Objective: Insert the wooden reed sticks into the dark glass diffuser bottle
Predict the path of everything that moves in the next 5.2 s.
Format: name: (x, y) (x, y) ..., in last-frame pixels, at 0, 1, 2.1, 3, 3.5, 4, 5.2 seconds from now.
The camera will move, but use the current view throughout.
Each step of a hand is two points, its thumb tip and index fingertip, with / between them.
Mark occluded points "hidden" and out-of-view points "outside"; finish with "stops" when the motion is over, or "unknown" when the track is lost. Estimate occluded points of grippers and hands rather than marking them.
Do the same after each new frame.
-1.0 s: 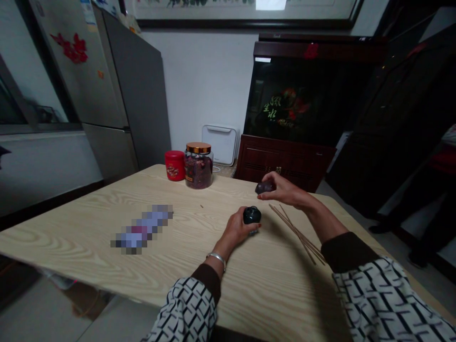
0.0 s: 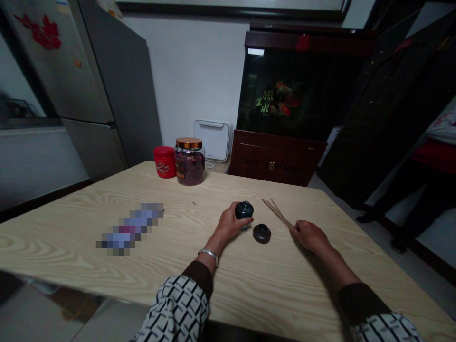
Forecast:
wooden reed stick: (289, 225) (266, 170) (256, 178) (256, 178) (256, 178) hidden hidden
wooden reed stick: hidden hidden (285, 219) (280, 173) (260, 180) hidden hidden
wooden reed stick: hidden hidden hidden hidden hidden (290, 221) (261, 179)
right hand: (292, 230)/(296, 234) (252, 191)/(254, 193) (289, 222)/(288, 224) (270, 182)/(273, 182) (257, 198)/(258, 200) (294, 219)/(293, 222) (251, 193)/(253, 194)

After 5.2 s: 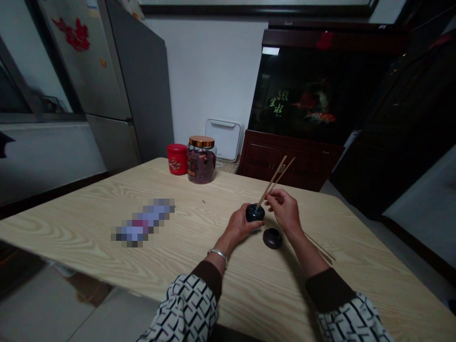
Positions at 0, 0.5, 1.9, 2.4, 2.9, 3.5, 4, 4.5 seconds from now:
wooden reed stick: hidden (303, 232) (277, 181) hidden hidden hidden hidden hidden
wooden reed stick: hidden hidden hidden hidden (299, 232) (307, 182) (284, 178) hidden
right hand: (265, 196)/(267, 196) (309, 229)/(307, 232) (266, 195)/(267, 196) (298, 220)/(296, 222) (303, 232)/(301, 234) (290, 192)/(291, 192) (268, 193)/(270, 196) (276, 207)/(276, 209)

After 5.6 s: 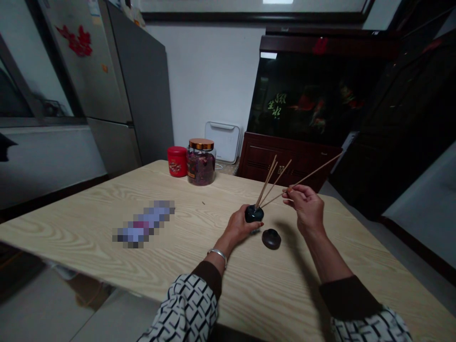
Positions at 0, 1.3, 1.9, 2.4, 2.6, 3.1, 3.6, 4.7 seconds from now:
dark glass diffuser bottle: (254, 217) (254, 215) (258, 204) (260, 202) (260, 202) (260, 202) (260, 202) (255, 210)
bunch of wooden reed sticks: hidden (265, 180) (271, 172) (272, 170) (272, 170) (272, 170) (272, 170) (270, 177)
left hand: (262, 225)/(254, 209) (259, 224)/(254, 209) (257, 222)/(249, 204) (246, 224)/(250, 212) (245, 226)/(250, 211) (243, 163)/(233, 101) (243, 211)/(239, 163) (257, 222)/(248, 200)
right hand: (288, 189)/(291, 189) (253, 218)/(256, 207) (257, 202)/(261, 196) (286, 226)/(283, 217) (301, 224)/(293, 209) (442, 166)/(425, 93) (354, 210)/(349, 168) (251, 207)/(255, 202)

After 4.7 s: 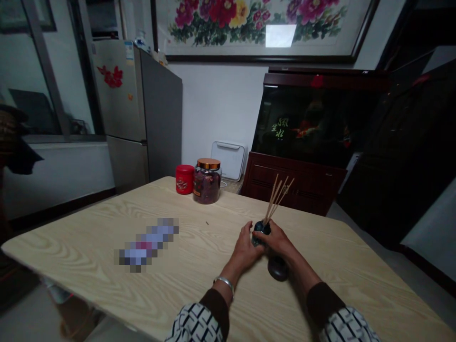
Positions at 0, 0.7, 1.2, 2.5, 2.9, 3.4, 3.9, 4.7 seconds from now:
dark glass diffuser bottle: (261, 234) (260, 246) (261, 246) (260, 243) (259, 244) (261, 245) (259, 243) hidden
round dark bottle cap: (278, 269) (278, 269) (278, 269) (263, 230) stops
bunch of wooden reed sticks: (276, 199) (301, 195) (304, 255) hidden (307, 262) stops
left hand: (263, 247)/(253, 222) (270, 257)/(262, 235) (270, 259)/(262, 235) (267, 260)/(263, 238) stops
right hand: (256, 231)/(260, 224) (304, 214)/(307, 224) (290, 261)/(291, 250) (255, 237)/(263, 226) (267, 213)/(269, 208) (272, 212)/(275, 210) (266, 242)/(256, 225) (263, 242)/(256, 224)

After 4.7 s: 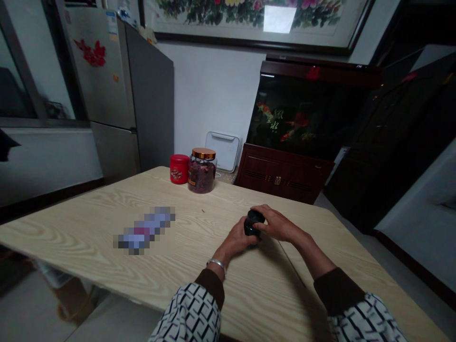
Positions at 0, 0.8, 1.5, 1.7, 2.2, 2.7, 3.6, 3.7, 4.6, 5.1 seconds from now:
dark glass diffuser bottle: hidden (265, 245) (265, 245) (265, 245) (253, 229) stops
round dark bottle cap: (256, 217) (269, 225) (269, 225) (269, 225) (255, 215) (255, 215) (273, 252) (273, 255) (270, 263) (270, 263)
wooden reed stick: hidden hidden hidden hidden hidden hidden hidden hidden (280, 228) (280, 190)
right hand: (257, 225)/(250, 210) (336, 210)/(324, 239) (342, 199)/(323, 234) (322, 198)/(308, 229) (245, 217)/(258, 215) (251, 226)/(246, 205) (268, 259)/(275, 247) (271, 258)/(278, 247) (284, 233)/(282, 228) (272, 201)/(271, 200)

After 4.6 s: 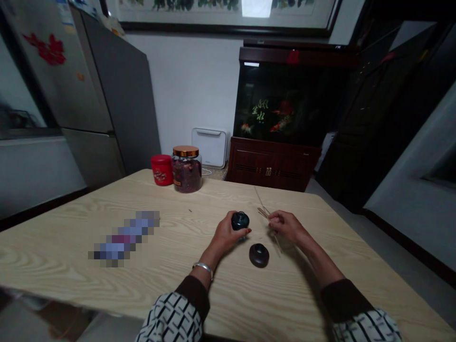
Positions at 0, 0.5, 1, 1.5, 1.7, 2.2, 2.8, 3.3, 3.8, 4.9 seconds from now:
wooden reed stick: (268, 219) (264, 181) (240, 189) stops
wooden reed stick: hidden hidden hidden (283, 230) (282, 229) (299, 198) (276, 181) (249, 186) stops
wooden reed stick: hidden hidden hidden hidden hidden hidden hidden hidden (283, 229) (287, 192)
right hand: (271, 223)/(269, 219) (254, 193)/(255, 192) (277, 215)/(275, 216) (284, 228)/(285, 231) (285, 228)/(285, 231) (294, 201)/(296, 201) (265, 190)/(266, 191) (259, 202)/(257, 205) (284, 228)/(283, 230) (286, 192)/(287, 193)

